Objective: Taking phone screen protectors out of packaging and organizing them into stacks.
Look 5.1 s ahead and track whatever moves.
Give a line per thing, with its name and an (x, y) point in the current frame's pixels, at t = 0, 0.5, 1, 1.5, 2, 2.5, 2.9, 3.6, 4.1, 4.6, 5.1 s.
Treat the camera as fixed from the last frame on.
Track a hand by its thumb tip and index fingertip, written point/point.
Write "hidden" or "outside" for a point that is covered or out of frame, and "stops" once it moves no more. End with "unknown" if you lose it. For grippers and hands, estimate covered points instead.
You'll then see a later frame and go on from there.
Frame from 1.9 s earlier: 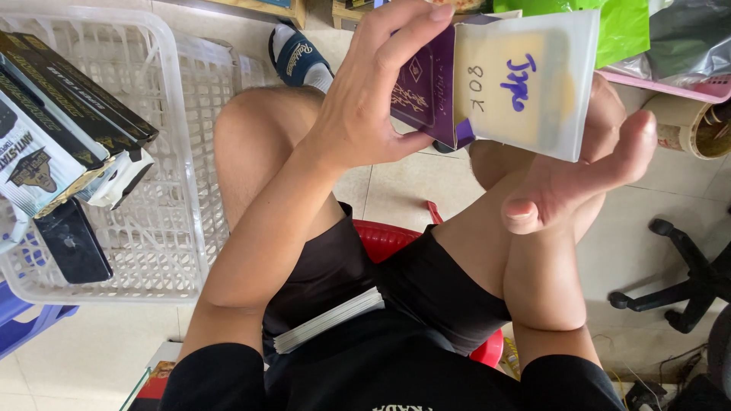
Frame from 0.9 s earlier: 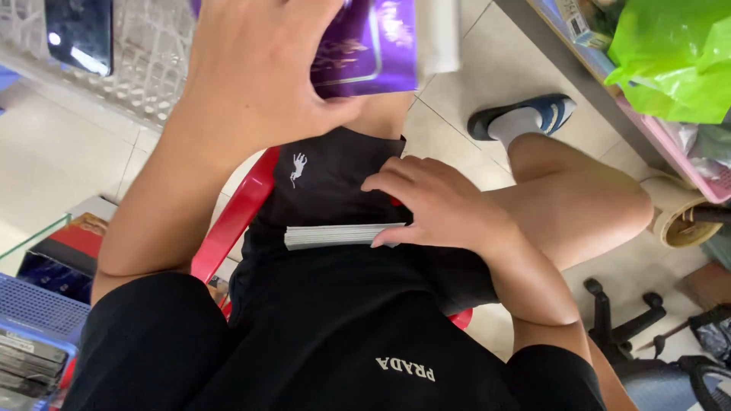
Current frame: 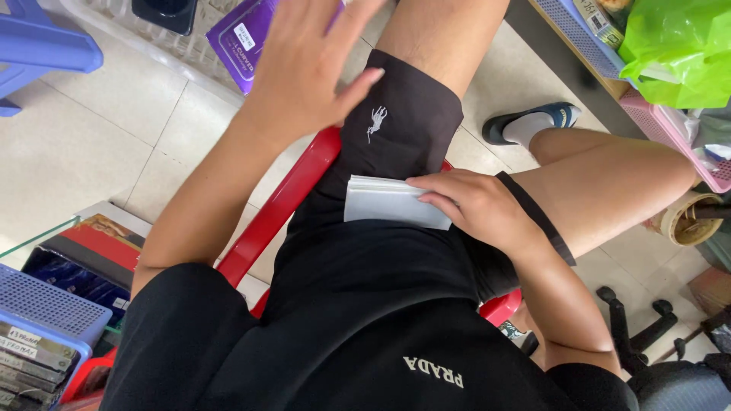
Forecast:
stack of white sleeves: (397, 202) (431, 247) (382, 304) stops
plain white sleeve: hidden (450, 201) (451, 261) (425, 251) (408, 250) (415, 250) (415, 272) (420, 287) (420, 209) (408, 240) (392, 148)
black screen protector: hidden hidden hidden hidden hidden hidden hidden hidden (584, 382) (409, 294) (407, 216)
left hand: (360, 75)/(361, 1) (432, 248)/(470, 220) (420, 305)/(454, 270) (403, 282)/(437, 256) (400, 280)/(440, 253) (399, 267)/(428, 252) (399, 280)/(434, 256) (404, 289)/(436, 265) (402, 243)/(419, 237) (389, 278)/(443, 264) (364, 200)/(442, 201)
right hand: (422, 204)/(415, 182) (444, 194)/(451, 172) (447, 267)/(486, 246) (490, 260)/(479, 247) (450, 250)/(464, 260) (446, 277)/(454, 278) (450, 302)/(459, 288) (447, 328)/(456, 308) outside (470, 266)/(474, 260) (394, 288)/(408, 268)

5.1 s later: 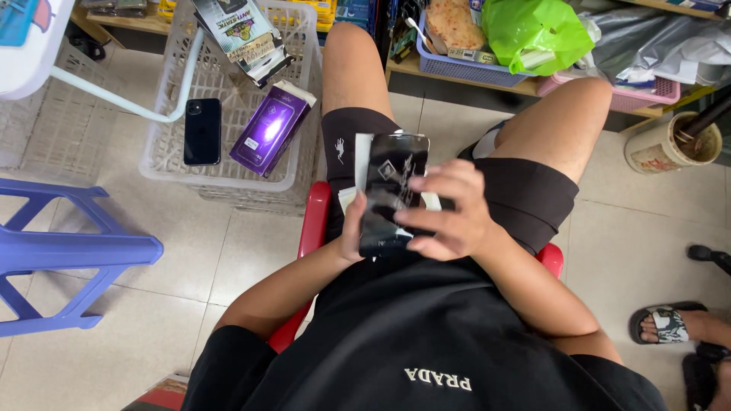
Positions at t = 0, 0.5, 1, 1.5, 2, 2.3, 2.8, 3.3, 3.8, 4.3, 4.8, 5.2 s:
plain white sleeve: (363, 166) (349, 157) (357, 160) (349, 165) (359, 174) (381, 173) (396, 188) (404, 205) (396, 219) stops
black screen protector: (392, 194) (381, 185) (384, 184) (378, 194) (388, 203) (398, 205) (410, 211) (432, 208) (512, 203) (505, 204) (505, 208) (482, 198)
left hand: (361, 200)/(421, 191) (340, 175)/(408, 168) (354, 179)/(399, 186) (349, 194)/(388, 192) (353, 190)/(388, 189) (372, 186)/(415, 203) (381, 199)/(416, 229) (400, 213)/(401, 204) (386, 214)/(388, 207) (396, 216)/(389, 205) (398, 215)/(398, 203) (400, 217)/(397, 203)
right hand: (409, 241)/(405, 214) (376, 286)/(357, 251) (384, 279)/(360, 237) (383, 290)/(353, 246) (403, 260)/(371, 212) (425, 218)/(396, 176) (442, 186)/(433, 153) (435, 210)/(439, 196) (556, 200)/(579, 195) (540, 197)/(565, 196) (544, 203)/(573, 199) (504, 198)/(547, 190)

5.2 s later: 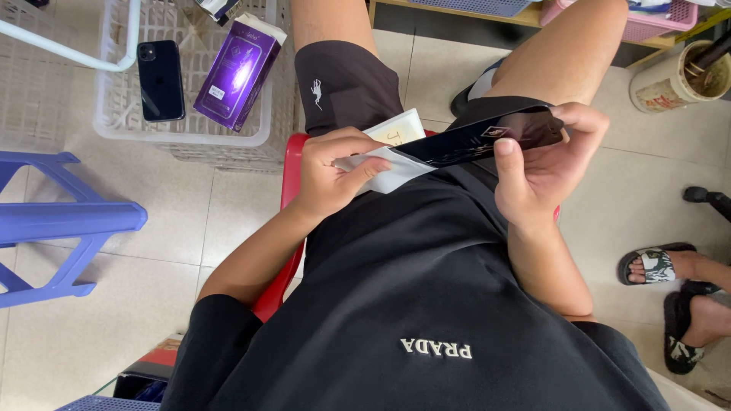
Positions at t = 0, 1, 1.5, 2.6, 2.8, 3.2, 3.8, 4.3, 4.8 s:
purple cardboard box: (238, 73) (238, 73) (238, 73) (335, 107) (350, 106) (355, 101) (299, 23) (247, 63) (245, 85)
plain white sleeve: (388, 169) (382, 161) (402, 156) (456, 137) (468, 133) (473, 132) hidden hidden hidden
white sleeve marked J7pro: (392, 134) (392, 134) (392, 134) (392, 134) (392, 134) (392, 134) (375, 111) (404, 90) (462, 117)
left hand: (388, 165)/(384, 149) (395, 166)/(391, 144) (301, 57)/(293, 32) (353, 132)/(336, 62) (364, 139)/(359, 81) (378, 130)/(384, 71) (330, 72)/outside (280, 77)/(250, 4) (440, 165)/(475, 123)
right hand: (504, 134)/(555, 121) (409, 178)/(419, 147) (425, 152)/(430, 122) (509, 154)/(531, 135) (516, 165)/(549, 151) (518, 144)/(548, 131) (402, 113)/(414, 70) (435, 79)/(438, 66) (501, 85)/(527, 74)

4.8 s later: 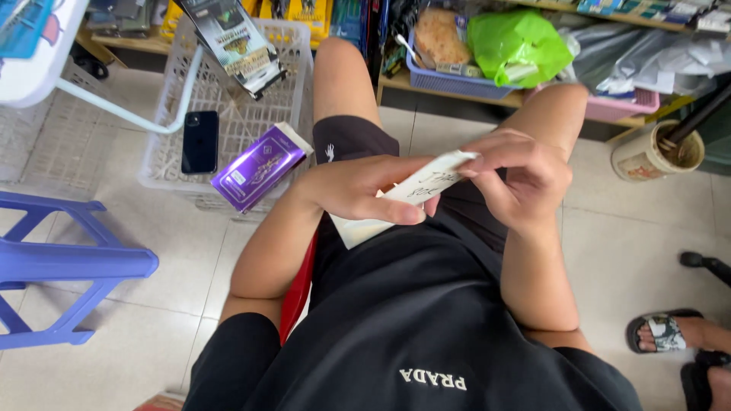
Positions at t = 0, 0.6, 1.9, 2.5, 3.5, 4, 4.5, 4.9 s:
white sleeve marked J7pro: (425, 183) (457, 196) (449, 71) (407, 59) (485, 118) (444, 124) (449, 108) (436, 135)
yellow screen protector: hidden hidden (457, 136) (436, 112) (476, 175) (476, 164) (605, 128) (543, 121)
left hand: (414, 221)/(447, 189) (445, 236)/(463, 189) (441, 129)/(488, 118) (399, 90)/(453, 88) (470, 145)/(495, 180) (439, 127)/(447, 109) (438, 115)/(441, 92) (442, 131)/(452, 110)
right hand: (466, 160)/(484, 152) (508, 174)/(498, 178) (487, 185)/(506, 132) (403, 237)/(386, 180) (529, 125)/(517, 98) (499, 137)/(508, 112) (709, 160)/(693, 144) (630, 115)/(656, 96)

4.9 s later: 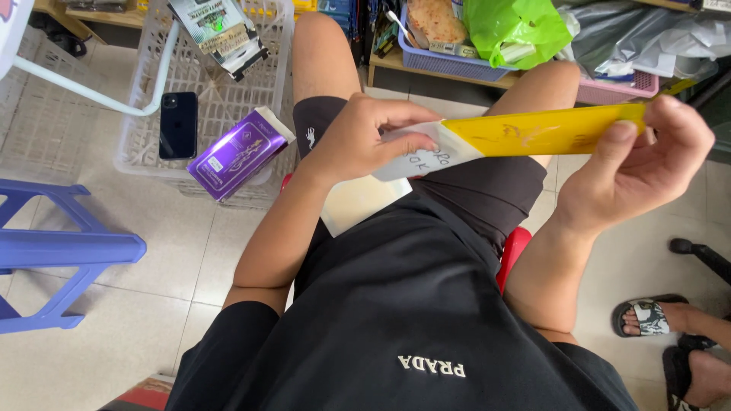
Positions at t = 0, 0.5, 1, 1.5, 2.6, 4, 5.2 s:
purple cardboard box: (239, 154) (239, 154) (239, 154) (242, 158) (297, 163) (237, 118) (224, 140)
white sleeve marked J7pro: (423, 152) (423, 152) (424, 143) (415, 145) (414, 182) hidden hidden
yellow screen protector: (539, 131) (508, 133) hidden hidden hidden hidden hidden
unmarked translucent white sleeve: (365, 200) (365, 200) (365, 200) (365, 200) (365, 200) (370, 147) (455, 162)
left hand: (431, 142)/(441, 118) (436, 146)/(443, 131) (433, 129)/(439, 111) (293, 132)/(283, 120) (328, 177)/(303, 111) (267, 133)/(229, 66) (442, 195)/(472, 150)
right hand: (633, 128)/(661, 108) (572, 112)/(619, 101) (462, 141)/(467, 126) (447, 144)/(463, 138) (450, 207)/(514, 189) (387, 137)/(392, 120) (514, 144)/(513, 138)

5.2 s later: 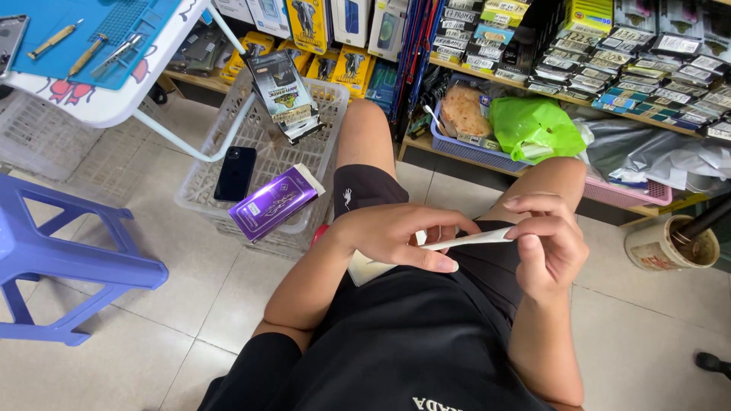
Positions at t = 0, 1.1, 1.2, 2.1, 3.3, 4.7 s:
unmarked translucent white sleeve: (463, 241) (461, 210) (461, 207) (438, 144) (452, 186) (429, 191)
yellow screen protector: hidden (466, 245) (465, 241) (452, 190) (515, 211) (518, 188)
left hand: (451, 268)/(479, 236) (448, 241)/(485, 244) (446, 237)/(487, 234) (428, 163)/(473, 169) (442, 185)/(448, 171) (444, 187)/(444, 176)
right hand: (513, 236)/(513, 230) (527, 209)/(537, 209) (520, 211)/(530, 204) (437, 273)/(424, 203) (551, 205)/(564, 195) (560, 183)/(591, 179)

